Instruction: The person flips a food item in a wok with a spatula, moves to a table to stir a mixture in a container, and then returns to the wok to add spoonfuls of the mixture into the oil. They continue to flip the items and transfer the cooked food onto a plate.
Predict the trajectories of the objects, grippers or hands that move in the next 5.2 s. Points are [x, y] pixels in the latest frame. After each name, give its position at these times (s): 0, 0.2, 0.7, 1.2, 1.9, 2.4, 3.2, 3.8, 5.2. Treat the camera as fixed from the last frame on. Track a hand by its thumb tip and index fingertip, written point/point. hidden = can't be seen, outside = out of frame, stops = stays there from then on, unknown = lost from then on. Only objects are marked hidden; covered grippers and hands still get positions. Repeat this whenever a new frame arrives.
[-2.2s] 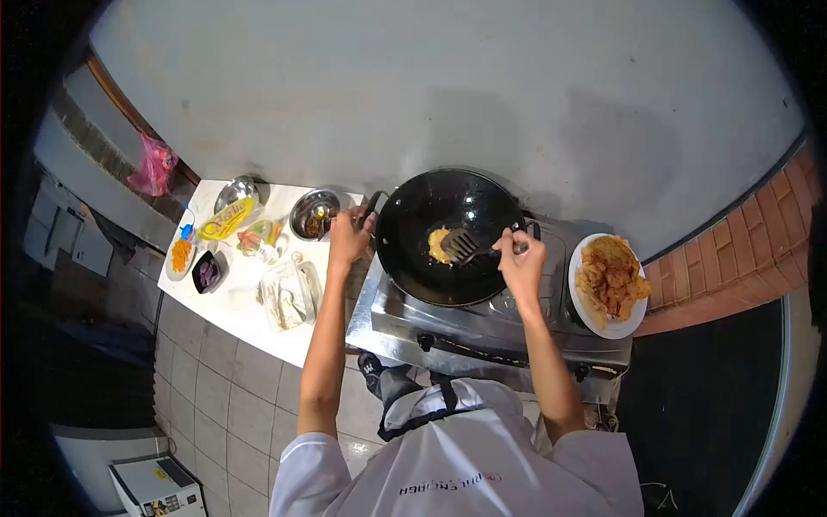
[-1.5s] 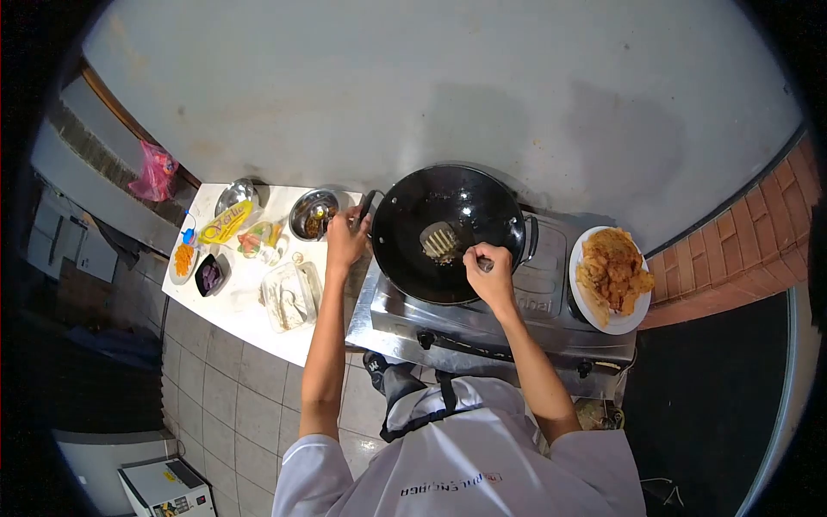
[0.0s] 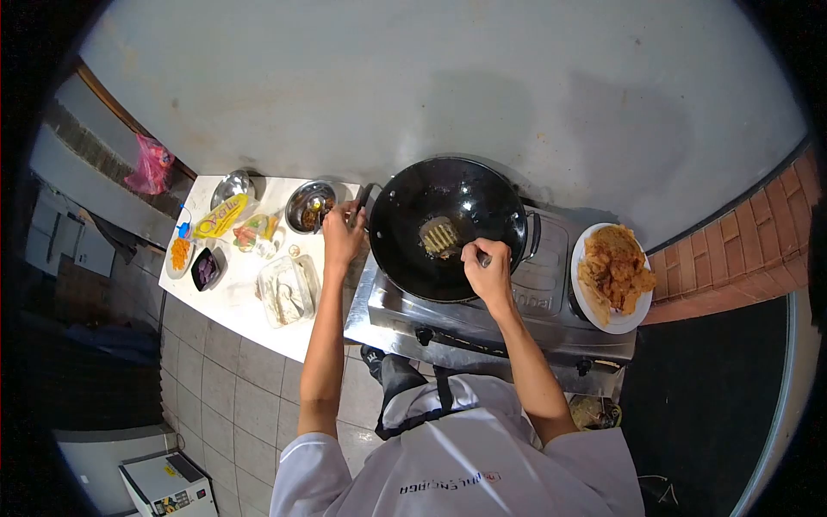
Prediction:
black slotted spatula: [454, 247] [453, 246] [463, 234] [494, 234] [473, 238] [456, 233] [462, 251] [460, 245] [484, 243]
small golden fritter: [438, 237] [438, 237] [438, 237] [438, 237] [421, 236] [406, 233] [426, 236] stops
right hand: [468, 247]/[472, 255] [468, 245]/[471, 254] [488, 227]/[484, 239] [503, 221]/[505, 233] [471, 227]/[475, 246] [453, 228]/[461, 247] [488, 246]/[473, 260] [475, 241]/[477, 261] [490, 230]/[496, 249]

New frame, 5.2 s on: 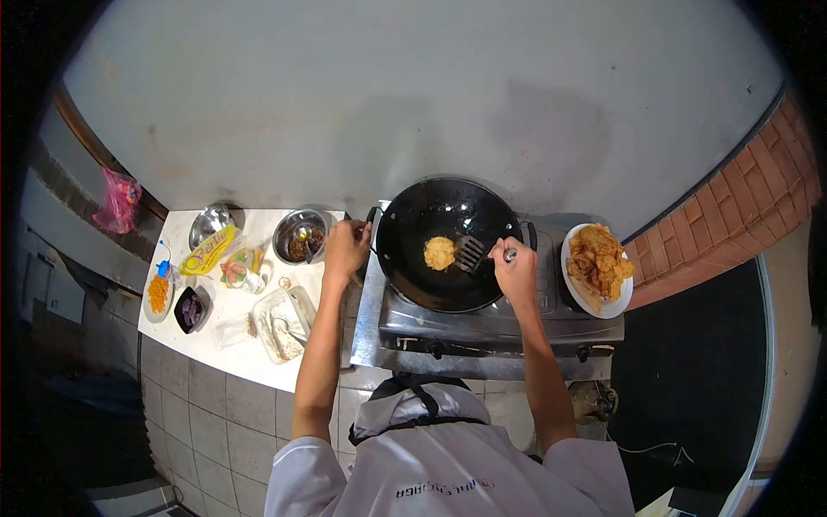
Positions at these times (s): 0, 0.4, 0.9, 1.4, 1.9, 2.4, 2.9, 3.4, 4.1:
black slotted spatula: [481, 255] [473, 247] [459, 245] [469, 255] [458, 275] [458, 262] stops
small golden fritter: [439, 253] [431, 250] [420, 248] [445, 234] stops
clear plastic batter container: [286, 323] [286, 323] [286, 323] [286, 323] [286, 323] [286, 323] [303, 317] [281, 335] [255, 342]
left hand: [369, 224]/[365, 226] [369, 224]/[363, 228] [348, 236]/[343, 232] [334, 271]/[335, 263] [286, 344]/[291, 340] [239, 385]/[244, 378] [220, 413]/[222, 407] [235, 380]/[240, 375] [240, 364]/[244, 355]
right hand: [497, 240]/[503, 257] [487, 232]/[496, 250] [473, 227]/[485, 244] [491, 243]/[486, 258] [456, 303]/[459, 297] [281, 310]/[286, 305] [319, 320]/[332, 317] [297, 341]/[306, 340] [277, 344]/[288, 344]

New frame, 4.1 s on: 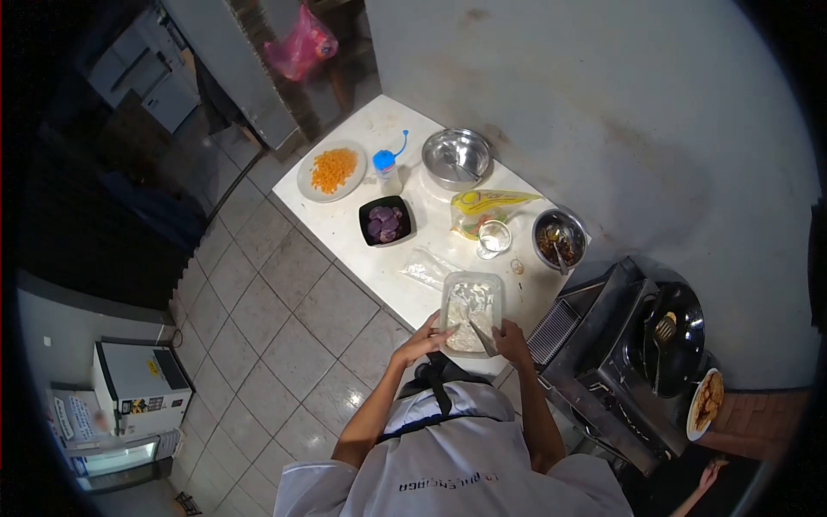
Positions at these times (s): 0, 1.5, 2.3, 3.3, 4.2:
black slotted spatula: [660, 350] [660, 350] [652, 352] [647, 346] [675, 333]
small golden fritter: [668, 323] [668, 323] [668, 323] [668, 323] [674, 342]
clear plastic batter container: [472, 313] [494, 326] [508, 319] stops
left hand: [452, 331]/[439, 313] [470, 326]/[479, 326] [475, 310]/[460, 292] [643, 315]/[646, 299] [659, 297]/[653, 290]
right hand: [492, 327]/[502, 332] [622, 398]/[617, 401] [659, 384]/[638, 393] [646, 374]/[636, 375] [704, 355]/[696, 364]

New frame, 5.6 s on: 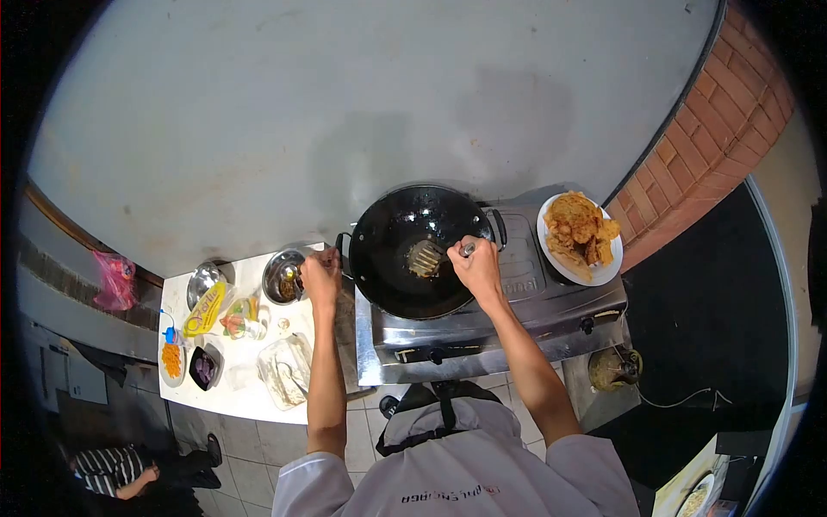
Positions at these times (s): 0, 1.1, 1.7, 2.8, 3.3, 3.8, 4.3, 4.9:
black slotted spatula: [439, 256] [452, 251] [454, 254] [434, 246] [422, 235] [452, 239] [437, 252] [431, 261]
small golden fritter: [424, 258] [424, 258] [423, 262] [407, 252] [398, 240] [420, 267] stops
right hand: [455, 243]/[464, 254] [453, 229]/[462, 229] [455, 228]/[465, 227] [446, 213]/[457, 228] [439, 205]/[447, 221] [474, 211]/[481, 231] [457, 233]/[462, 250] [448, 247]/[454, 256]

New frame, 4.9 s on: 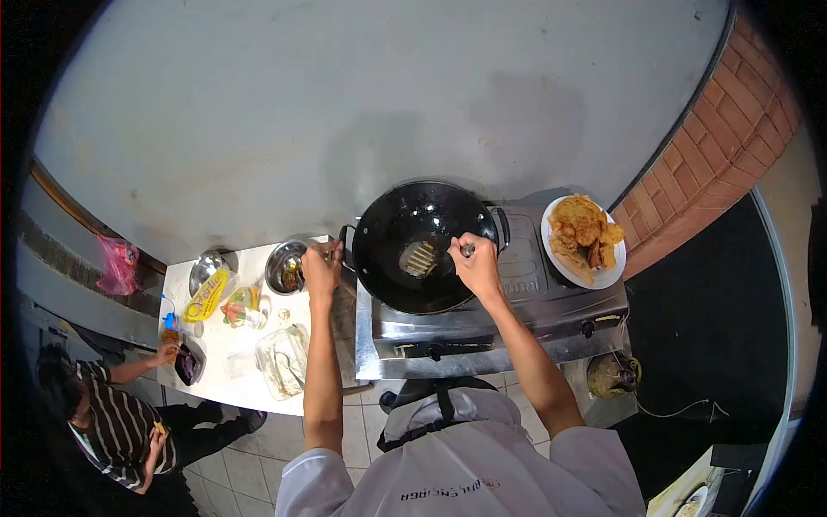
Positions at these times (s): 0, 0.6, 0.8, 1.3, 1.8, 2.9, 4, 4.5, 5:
black slotted spatula: [434, 256] [437, 260] [442, 254] [445, 254] [445, 255] [455, 261] [450, 258] stops
right hand: [451, 242]/[457, 252] [458, 240]/[464, 254] [465, 236]/[466, 250] [461, 240]/[468, 247] [462, 241]/[471, 255] [471, 244]/[478, 254] [464, 245]/[470, 252] stops

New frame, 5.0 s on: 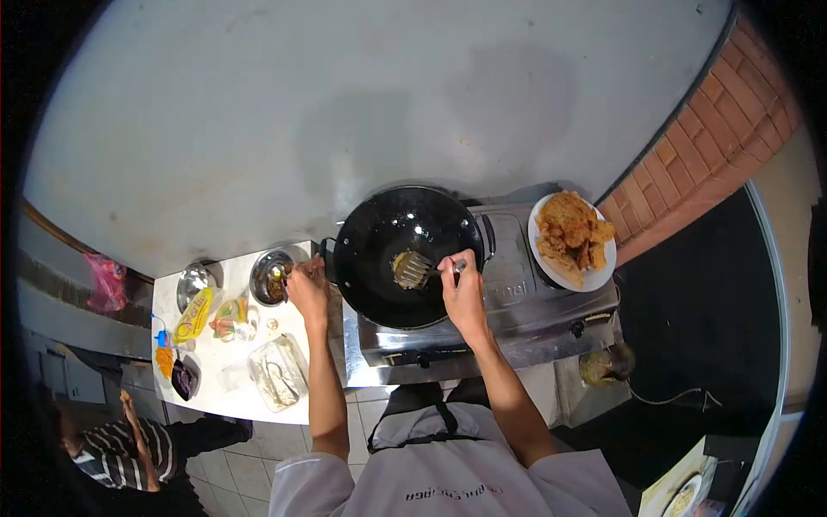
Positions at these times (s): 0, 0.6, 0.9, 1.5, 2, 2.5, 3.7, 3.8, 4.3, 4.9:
black slotted spatula: [428, 270] [424, 272] [425, 275] [427, 278] [427, 279] [434, 280] [418, 271] [420, 273] [420, 275] [447, 260]
right hand: [447, 260]/[453, 261] [444, 260]/[449, 262] [447, 264]/[449, 268] [451, 263]/[456, 268] [451, 262]/[458, 269] [462, 263]/[464, 268] [441, 254]/[446, 259] [440, 258]/[445, 264] [441, 265]/[447, 268] [463, 255]/[468, 254]

